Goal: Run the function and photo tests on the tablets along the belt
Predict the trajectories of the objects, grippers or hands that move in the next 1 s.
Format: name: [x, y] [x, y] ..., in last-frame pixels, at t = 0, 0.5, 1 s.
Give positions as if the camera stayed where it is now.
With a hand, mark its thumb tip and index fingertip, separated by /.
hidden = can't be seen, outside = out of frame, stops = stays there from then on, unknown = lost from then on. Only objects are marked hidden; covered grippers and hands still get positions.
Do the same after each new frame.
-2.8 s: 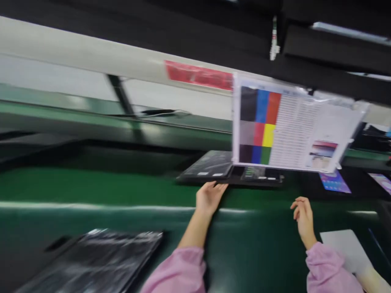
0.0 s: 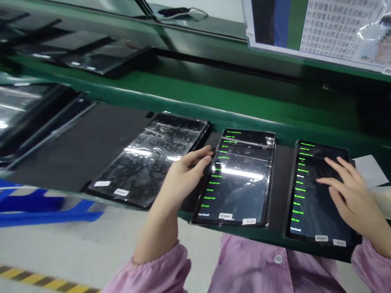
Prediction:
left hand: [211, 156]/[211, 148] [231, 153]/[219, 141] [223, 139]/[224, 131]
right hand: [331, 187]/[316, 182] [335, 178]/[326, 171] [324, 171]/[316, 162]

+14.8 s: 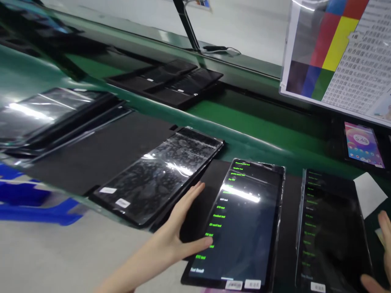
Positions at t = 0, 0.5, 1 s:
left hand: [208, 232]/[200, 185] [218, 197]/[212, 173] [235, 199]/[219, 168]

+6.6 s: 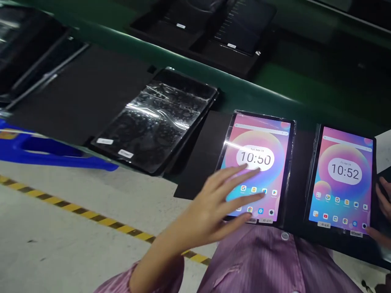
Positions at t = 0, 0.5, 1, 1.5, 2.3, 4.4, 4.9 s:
left hand: [244, 205]/[261, 195] [214, 181]/[216, 160] [216, 180]/[220, 160] [225, 185]/[225, 161] [259, 222]/[268, 215] [229, 204]/[234, 173] [303, 257]/[303, 199]

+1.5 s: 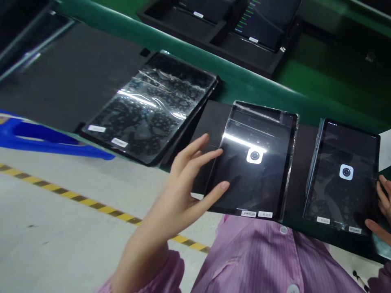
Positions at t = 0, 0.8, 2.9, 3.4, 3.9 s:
left hand: [224, 178]/[224, 153] [258, 217]/[268, 210] [227, 198]/[234, 167] [302, 252]/[303, 194] [317, 256]/[312, 194]
right hand: [366, 217]/[386, 181] [364, 216]/[386, 180] [362, 194]/[355, 179] [348, 190]/[341, 174] [366, 215]/[378, 185]

